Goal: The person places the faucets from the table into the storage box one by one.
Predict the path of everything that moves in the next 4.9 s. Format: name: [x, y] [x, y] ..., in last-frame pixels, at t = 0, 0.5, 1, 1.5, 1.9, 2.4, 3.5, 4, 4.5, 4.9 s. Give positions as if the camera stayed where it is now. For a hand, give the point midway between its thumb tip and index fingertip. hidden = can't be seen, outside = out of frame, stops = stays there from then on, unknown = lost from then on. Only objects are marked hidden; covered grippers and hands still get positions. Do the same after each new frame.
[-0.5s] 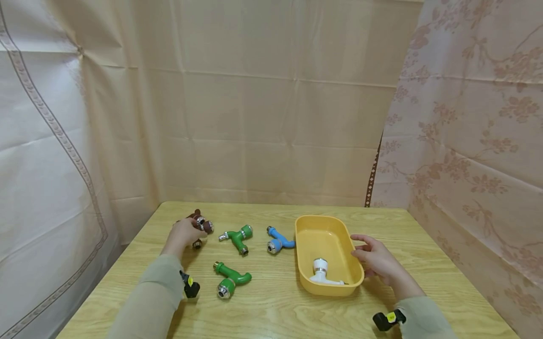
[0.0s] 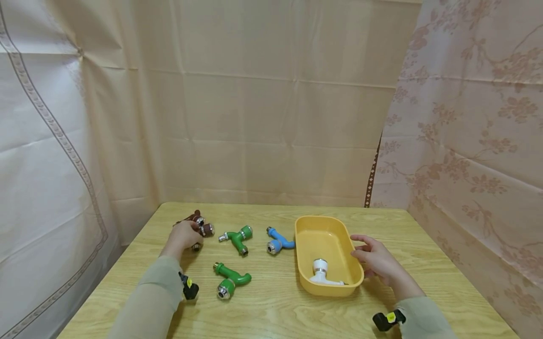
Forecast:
brown faucet: [202, 234] [202, 234] [203, 234] [204, 235] [204, 235] [204, 235] [207, 222] [213, 218] [220, 215] [229, 214]
left hand: [201, 233] [201, 232] [204, 232] [205, 233] [206, 234] [207, 233] [212, 220] [217, 214] [225, 211] [234, 211]

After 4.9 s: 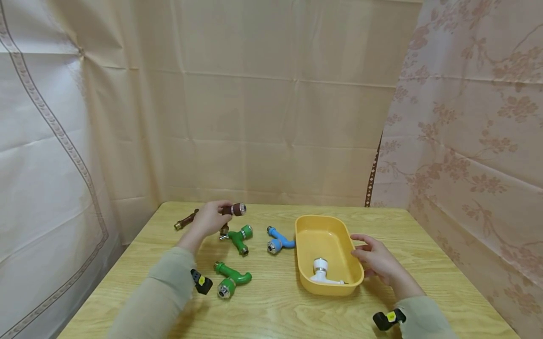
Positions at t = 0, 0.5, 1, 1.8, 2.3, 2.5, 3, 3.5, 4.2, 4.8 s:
brown faucet: [229, 214] [241, 213] [255, 214] [280, 220] [295, 225] [300, 227] [312, 232] [321, 236] [328, 245] [331, 258]
left hand: [234, 210] [246, 210] [261, 212] [285, 216] [300, 222] [305, 224] [317, 229] [325, 234] [332, 243] [330, 240]

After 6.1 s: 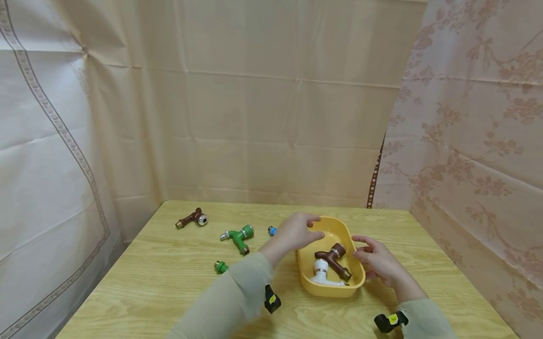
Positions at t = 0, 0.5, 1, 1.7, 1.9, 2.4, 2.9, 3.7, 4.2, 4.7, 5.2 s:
left hand: [324, 227] [309, 214] [292, 206] [263, 200] [255, 198] [236, 198] [221, 197] [205, 206] [197, 215] [194, 221] [194, 223]

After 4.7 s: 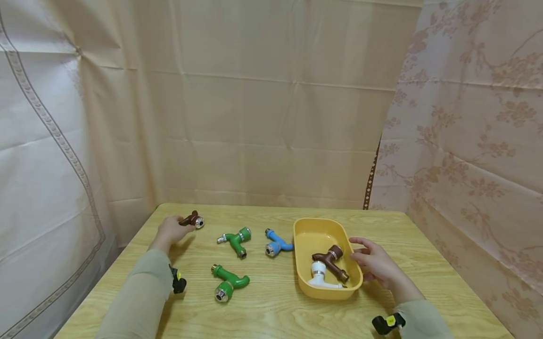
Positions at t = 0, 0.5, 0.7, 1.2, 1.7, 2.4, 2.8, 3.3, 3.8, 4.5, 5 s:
brown faucet: [190, 220] [191, 221] [191, 221] [189, 227] [189, 228] [192, 231] [193, 232] [196, 234] [196, 235] [198, 236] [197, 239]
left hand: [190, 224] [191, 226] [191, 228] [190, 232] [191, 227] [197, 229] [198, 229] [200, 231] [199, 235] stops

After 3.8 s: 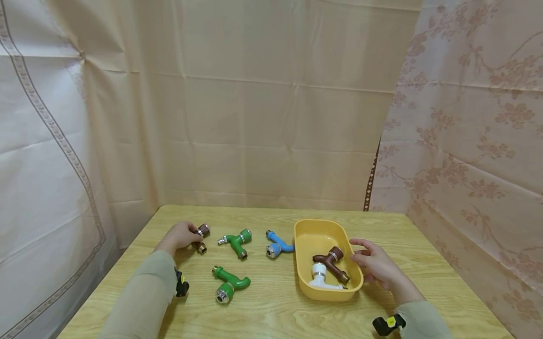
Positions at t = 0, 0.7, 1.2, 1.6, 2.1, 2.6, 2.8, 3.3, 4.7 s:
brown faucet: [199, 235] [199, 236] [199, 238] [199, 239] [201, 231] [209, 217] [211, 214] [222, 208] [261, 207]
left hand: [200, 236] [202, 236] [202, 239] [204, 240] [207, 229] [215, 216] [217, 211] [229, 203] [267, 203]

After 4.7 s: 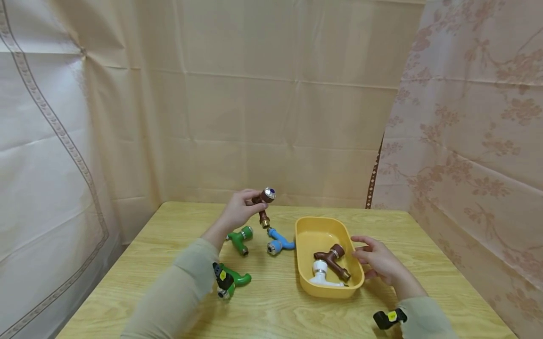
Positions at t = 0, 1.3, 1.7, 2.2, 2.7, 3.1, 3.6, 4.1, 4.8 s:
brown faucet: [262, 204] [306, 225] [317, 235] [327, 247] [332, 258] stops
left hand: [268, 200] [314, 221] [325, 231] [333, 243] [336, 252] [335, 250] [334, 246] [325, 238] [297, 234]

